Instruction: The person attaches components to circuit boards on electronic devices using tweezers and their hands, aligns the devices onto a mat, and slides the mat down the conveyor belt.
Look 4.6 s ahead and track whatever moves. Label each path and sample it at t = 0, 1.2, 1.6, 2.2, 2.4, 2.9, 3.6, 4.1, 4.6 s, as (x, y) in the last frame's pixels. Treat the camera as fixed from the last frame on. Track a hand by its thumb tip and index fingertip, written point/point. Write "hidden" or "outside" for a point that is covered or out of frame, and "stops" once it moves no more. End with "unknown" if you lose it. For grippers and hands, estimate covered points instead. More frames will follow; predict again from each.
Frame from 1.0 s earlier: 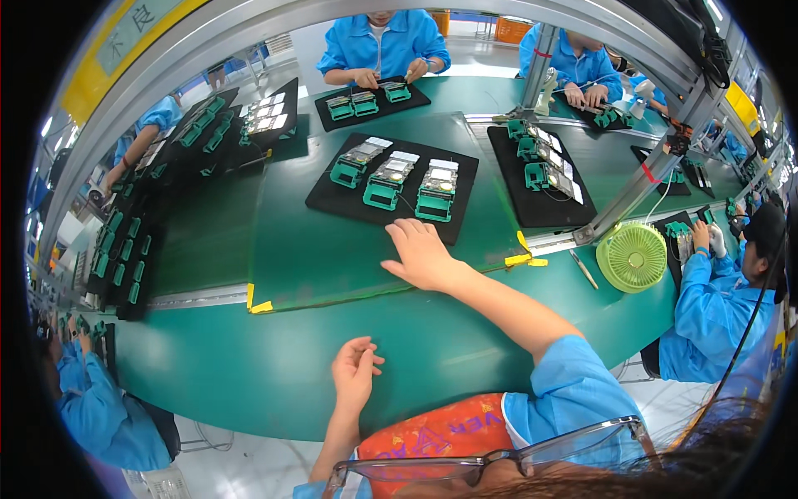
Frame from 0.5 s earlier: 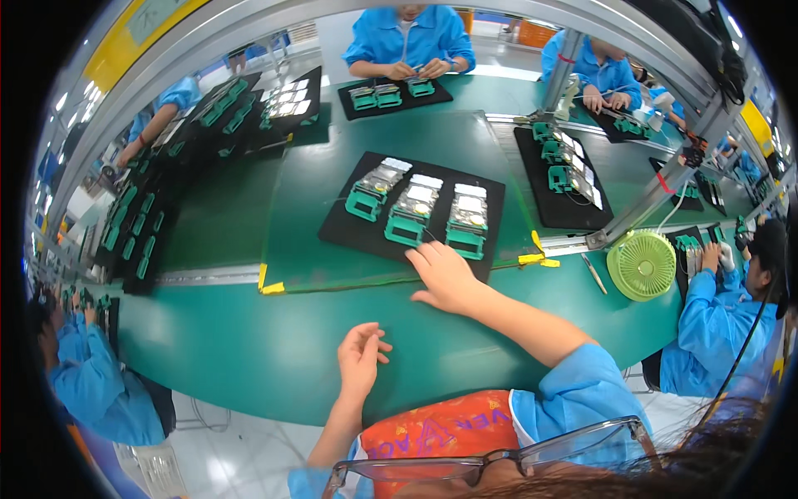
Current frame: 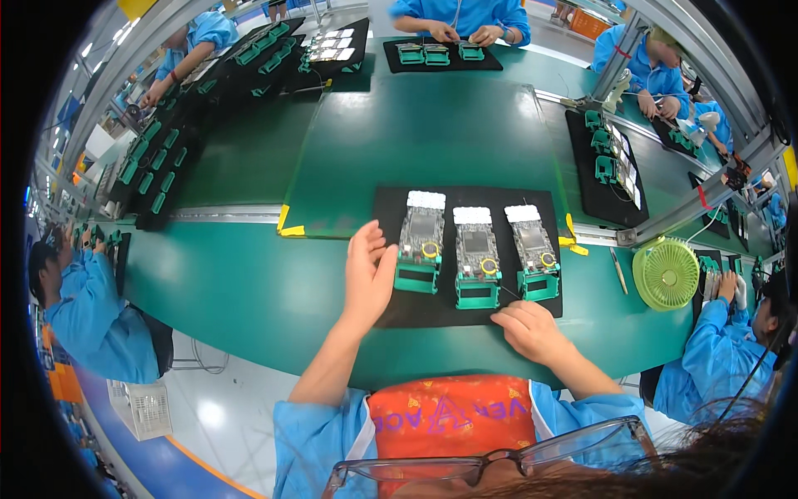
black mat: (466, 256) (466, 264) (466, 264) (466, 264) (466, 264) (466, 264) (466, 264) (466, 264) (419, 268)
circuit board device with green frame: (421, 241) (420, 313) (412, 292) (433, 288) (434, 289) (436, 290) (437, 290) (407, 267) (349, 268)
circuit board device with green frame: (476, 256) (477, 258) (477, 258) (477, 258) (477, 258) (477, 258) (477, 258) (477, 258) (420, 268)
circuit board device with green frame: (532, 251) (532, 255) (532, 255) (532, 255) (532, 255) (532, 255) (532, 255) (532, 255) (480, 263)
left hand: (391, 250)/(377, 223) (404, 333)/(409, 325) (397, 293)/(394, 280) (417, 292)/(422, 283) (417, 293)/(422, 284) (418, 294)/(419, 290) (424, 300)/(423, 296) (388, 261)/(381, 238) (413, 276)/(393, 237)
right hand: (509, 328)/(497, 315) (457, 263)/(456, 266) (474, 253)/(469, 253) (433, 288)/(435, 287) (433, 289)/(437, 289) (435, 292)/(438, 289) (440, 297)/(446, 295) (523, 250)/(537, 229) (504, 257)/(516, 243)

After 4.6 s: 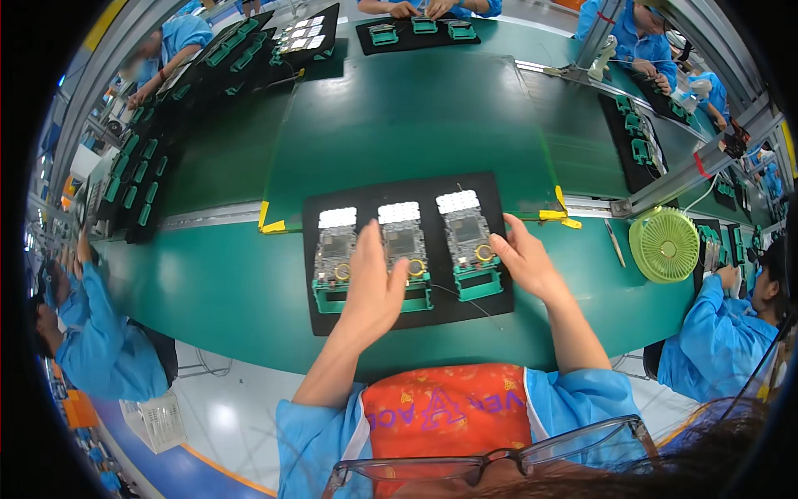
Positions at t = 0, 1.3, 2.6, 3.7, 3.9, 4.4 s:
black mat: (407, 252) (368, 254) stops
circuit board device with green frame: (335, 258) (295, 266) stops
circuit board device with green frame: (405, 253) (369, 278) (389, 275) (384, 290) (384, 290) (361, 254)
circuit board device with green frame: (469, 243) (423, 240) stops
left hand: (398, 262)/(374, 223) (357, 283)/(358, 268) (375, 288)/(377, 280) (390, 292)/(389, 282) (392, 295)/(394, 285) (336, 237)/(327, 215)
right hand: (493, 236)/(506, 219) (424, 246)/(422, 243) (391, 283)/(392, 283) (407, 290)/(412, 288) (407, 288)/(412, 288) (459, 230)/(460, 227)

